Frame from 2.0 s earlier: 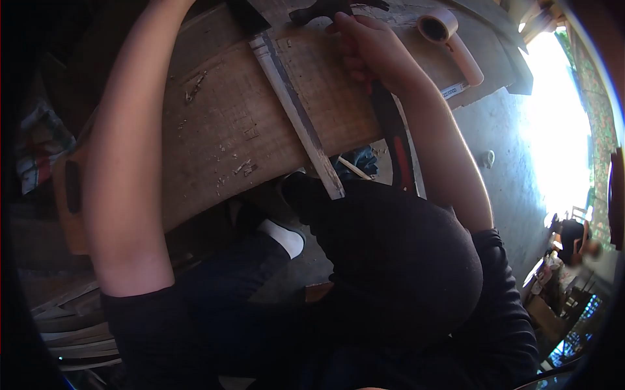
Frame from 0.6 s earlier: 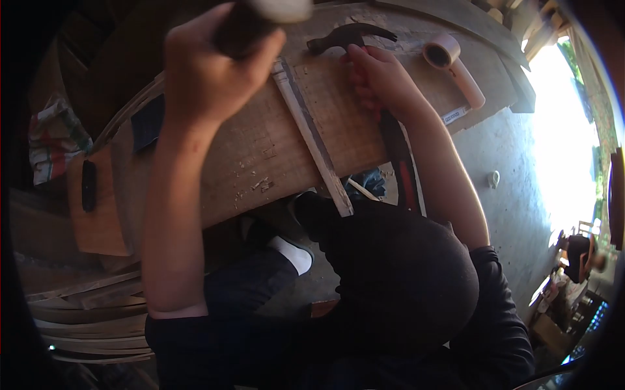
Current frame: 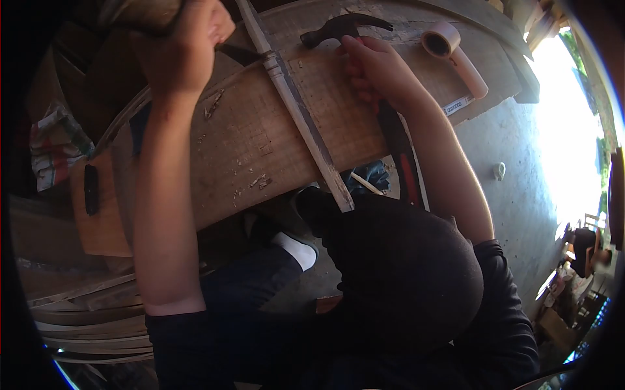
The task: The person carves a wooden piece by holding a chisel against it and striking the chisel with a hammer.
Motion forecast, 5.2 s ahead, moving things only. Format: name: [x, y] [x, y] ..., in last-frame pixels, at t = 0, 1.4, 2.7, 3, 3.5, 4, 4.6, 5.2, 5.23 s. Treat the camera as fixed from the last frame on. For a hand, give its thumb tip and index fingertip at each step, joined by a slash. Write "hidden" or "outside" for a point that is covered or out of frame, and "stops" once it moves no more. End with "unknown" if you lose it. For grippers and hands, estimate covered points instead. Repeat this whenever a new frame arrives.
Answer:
wood-handled chisel: [190, 29] [212, 12] [303, 116] [298, 109] [297, 107] [296, 108] [295, 112] [301, 115] [300, 115]
left hand: outside/[195, 11] outside [342, 96]/[320, 107] [338, 84]/[314, 94] [340, 76]/[316, 88] [336, 80]/[313, 90] [331, 83]/[307, 97] stops

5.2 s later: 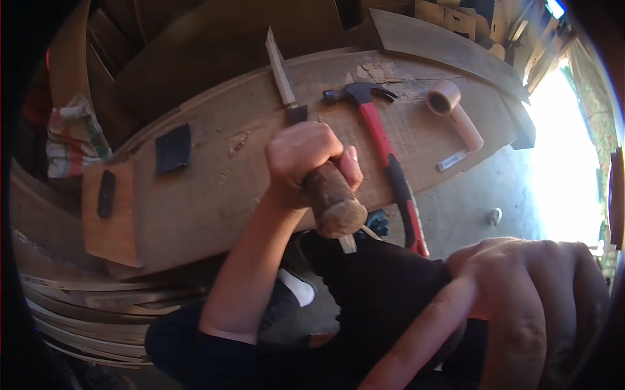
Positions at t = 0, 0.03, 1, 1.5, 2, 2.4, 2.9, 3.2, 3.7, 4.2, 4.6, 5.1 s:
wood-handled chisel: [319, 172] [319, 171] [313, 166] [317, 178] [324, 155] [283, 110] [324, 159] [324, 164] [323, 172] [326, 177] [330, 180] [334, 183]
red and black claw hammer: [390, 160] [390, 160] [386, 156] [454, 182] [423, 184] [432, 182] [494, 282] [476, 284] [441, 266] [451, 264] [442, 262] [449, 261]
left hand: [348, 148]/[330, 161] [348, 147]/[329, 160] [345, 145]/[325, 154] [342, 157]/[328, 168] [356, 141]/[337, 149] [333, 92]/[321, 101] [353, 139]/[332, 154] unknown
right hand: [534, 379]/outside [534, 376]/outside [378, 145]/[388, 122] [439, 161]/[433, 138] [409, 171]/[398, 165] [439, 165]/[408, 157] [512, 298]/[474, 257] [432, 286]/[444, 273] [412, 285]/[430, 266] [412, 282]/[425, 270] [433, 308]/[425, 261] [441, 304]/[427, 257]

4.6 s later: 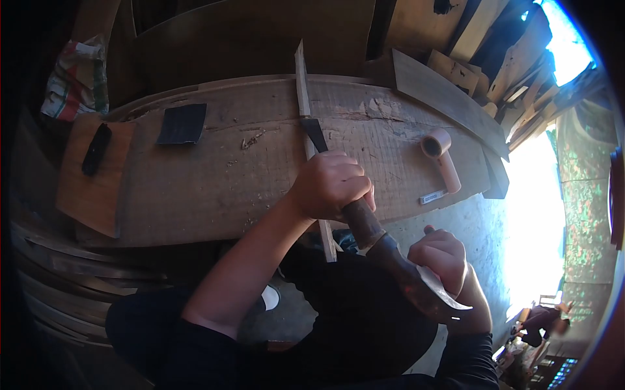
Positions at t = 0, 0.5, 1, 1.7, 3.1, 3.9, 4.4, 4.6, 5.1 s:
wood-handled chisel: [345, 191] [352, 194] [346, 177] [340, 183] [346, 210] [345, 167] [332, 177] [329, 178] [326, 173]
red and black claw hammer: [430, 268] [434, 269] [440, 261] [437, 275] [436, 258] [437, 263] [427, 265] stops
left hand: [368, 188]/[355, 192] [375, 191]/[362, 195] [370, 173]/[354, 174] [363, 174]/[351, 180] [376, 219]/[358, 218] [374, 173]/[358, 166] [367, 180]/[347, 180] [361, 173]/[342, 175] [356, 162]/[334, 169]
right hand: [425, 301]/[414, 268] [431, 298]/[414, 266] [422, 283]/[424, 260] [419, 309]/[414, 271] [415, 278]/[423, 258] [415, 280]/[425, 263] [396, 285]/[414, 267] [398, 274]/[415, 263] [401, 271]/[420, 268]

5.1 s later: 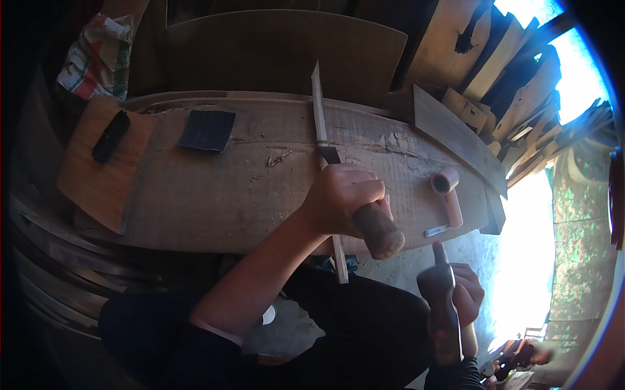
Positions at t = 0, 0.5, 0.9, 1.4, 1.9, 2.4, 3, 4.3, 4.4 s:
wood-handled chisel: [359, 205] [357, 200] [356, 211] [361, 206] [365, 212] [371, 199] [365, 189] [361, 207] [359, 209]
red and black claw hammer: [444, 292] [425, 287] [442, 285] [438, 283] [440, 279] [445, 278] [444, 274] [434, 292] [440, 300]
left hand: [387, 197]/[368, 202] [382, 201]/[368, 204] [381, 206]/[366, 211] [386, 205]/[372, 210] [395, 215]/[379, 215] [395, 201]/[382, 200] [391, 193]/[378, 189] [385, 206]/[371, 208] [385, 207]/[372, 209]
right hand: [418, 296]/[434, 294] [408, 302]/[419, 292] [412, 300]/[425, 283] [423, 301]/[428, 283] [420, 291]/[429, 277] [421, 283]/[429, 272] [433, 272]/[430, 274] [410, 295]/[422, 287] [416, 304]/[425, 297]

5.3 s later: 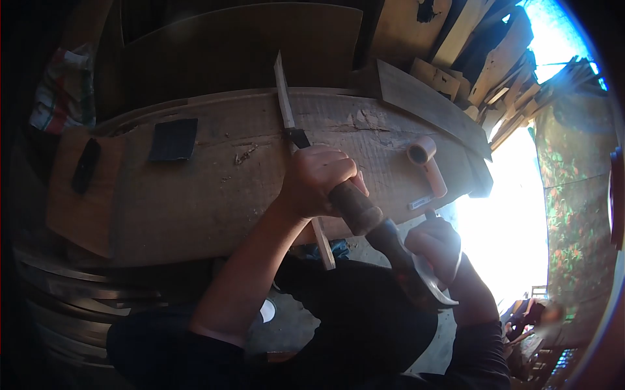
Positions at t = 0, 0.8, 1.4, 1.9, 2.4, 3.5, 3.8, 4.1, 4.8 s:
wood-handled chisel: [334, 185] [344, 197] [320, 192] [321, 194] [325, 185] [324, 191] [317, 193] [309, 192] [320, 190]
red and black claw hammer: [422, 255] [428, 257] [430, 249] [426, 250] [419, 276] [442, 276] [433, 278] [422, 292] [405, 268]
left hand: [364, 187]/[346, 183] [368, 207]/[360, 197] [350, 186]/[334, 189] [356, 192]/[337, 193] [356, 176]/[337, 181] [356, 202]/[338, 195] [350, 197]/[333, 196] [344, 195]/[324, 192] [356, 205]/[334, 196]
right hand: [408, 266]/[414, 259] [402, 261]/[402, 247] [412, 241]/[407, 241] [412, 250]/[402, 246] [393, 289]/[403, 274] [405, 261]/[410, 254] [396, 266]/[400, 260] [387, 315]/[398, 278] [393, 281]/[409, 275]

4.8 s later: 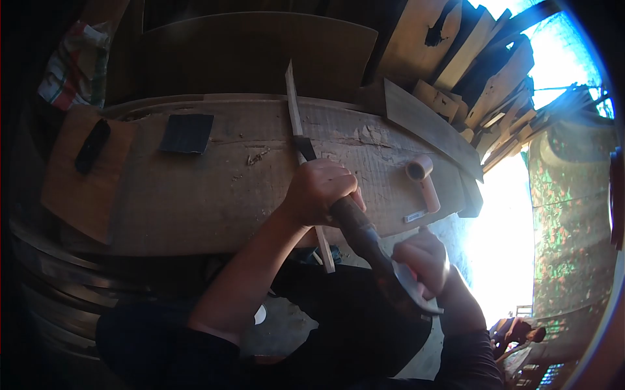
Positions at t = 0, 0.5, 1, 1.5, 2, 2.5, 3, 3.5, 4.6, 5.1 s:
wood-handled chisel: [333, 195] [335, 193] [360, 190] [346, 178] [342, 181] [333, 189] [333, 190] [336, 195] [335, 194] [348, 200]
red and black claw hammer: [408, 268] [411, 261] [418, 262] [416, 260] [432, 268] [444, 276] [407, 267] [423, 276] [403, 268] [405, 266]
left hand: [365, 211]/[346, 201] [369, 207]/[349, 198] [381, 206]/[371, 195] [376, 191]/[360, 180] [376, 193]/[360, 185] [361, 192]/[345, 192] [363, 199]/[348, 199] [363, 200]/[350, 202] [364, 202]/[349, 202] [373, 218]/[364, 209]
right hand: [399, 279]/[410, 276] [421, 308]/[402, 268] [399, 269]/[402, 263] [400, 261]/[402, 263] [415, 260]/[414, 267] [411, 269]/[417, 265] [388, 289]/[405, 271] [399, 285]/[405, 268] [401, 294]/[389, 265] [410, 283]/[386, 260]

